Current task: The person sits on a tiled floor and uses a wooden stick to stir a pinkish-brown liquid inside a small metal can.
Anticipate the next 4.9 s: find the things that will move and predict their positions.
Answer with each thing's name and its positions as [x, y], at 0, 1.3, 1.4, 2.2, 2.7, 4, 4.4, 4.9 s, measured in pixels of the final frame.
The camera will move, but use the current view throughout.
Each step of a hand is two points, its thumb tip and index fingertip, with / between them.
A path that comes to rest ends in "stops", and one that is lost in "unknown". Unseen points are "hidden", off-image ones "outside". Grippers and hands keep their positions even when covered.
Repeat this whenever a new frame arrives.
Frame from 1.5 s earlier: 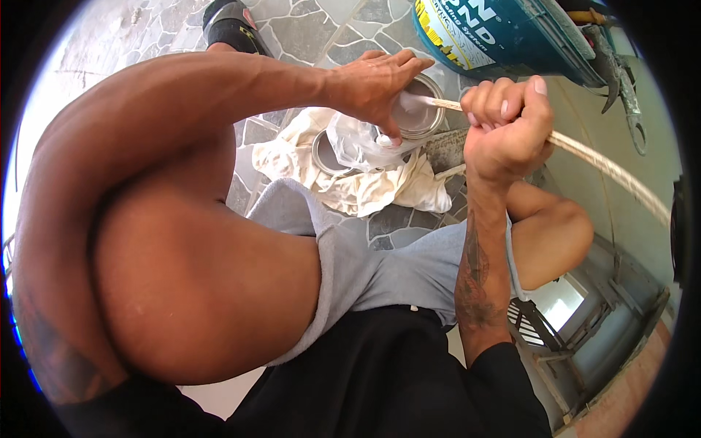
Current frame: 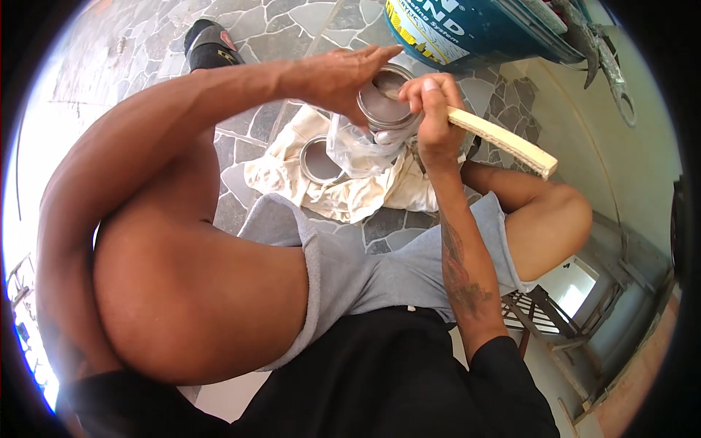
long wooden stirring stick: [466, 120] [509, 120] [506, 118] [470, 131] [465, 133] [474, 153] [489, 136] [472, 143]
small open metal can: [389, 99] [381, 98] [383, 97] [376, 91] [373, 90] stops
left hand: [364, 121]/[402, 46] [354, 115]/[392, 61] [354, 116]/[392, 61] [351, 113]/[375, 51] [347, 113]/[376, 52] [339, 108]/[372, 55] [347, 111]/[374, 55] [346, 109]/[367, 51]
right hand: [423, 79]/[414, 90] [427, 112]/[431, 113] [423, 109]/[428, 110] [420, 105]/[412, 109] [412, 103]/[405, 102] [425, 112]/[416, 106] [415, 106]/[421, 113] [408, 110]/[414, 108]

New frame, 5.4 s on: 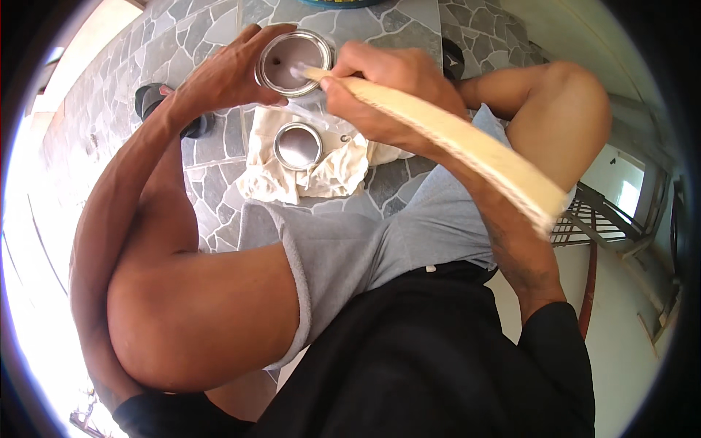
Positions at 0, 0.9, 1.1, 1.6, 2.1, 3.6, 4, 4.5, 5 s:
long wooden stirring stick: [433, 123] [397, 98] [445, 109] [427, 109] [413, 102] outside outside outside outside
small open metal can: [295, 64] [292, 63] [290, 66] [292, 59] [296, 55] [298, 52] [298, 52] [292, 58] [302, 50]
left hand: [271, 95]/[291, 27] [275, 92]/[285, 29] [272, 92]/[279, 30] [279, 85]/[278, 25] [291, 87]/[283, 26] [293, 88]/[274, 34] [290, 88]/[273, 35] [285, 92]/[269, 38] [294, 83]/[279, 29]
right hand: [330, 89]/[344, 80] [311, 86]/[320, 74] [310, 81]/[328, 75] [299, 67]/[318, 63] [305, 67]/[318, 60] [283, 15]/[305, 26] outside/[309, 10] [272, 31]/[294, 45] [270, 42]/[299, 49]

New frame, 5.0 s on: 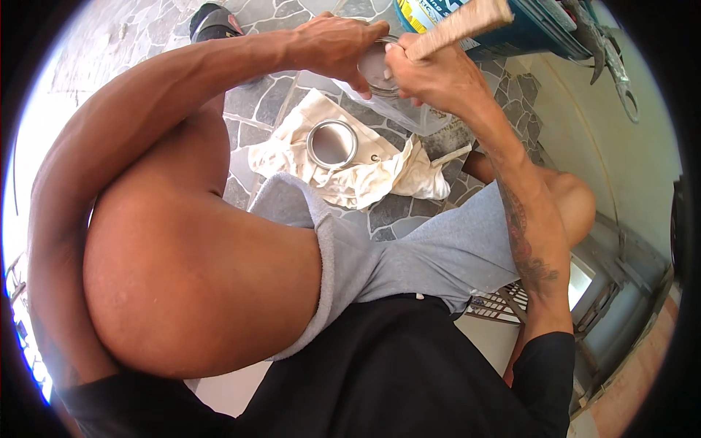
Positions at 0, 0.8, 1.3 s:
long wooden stirring stick: [447, 33] [497, 24] [495, 28]
right hand: [387, 47]/[398, 67] [447, 19]/[443, 42] [449, 15]/[437, 36]

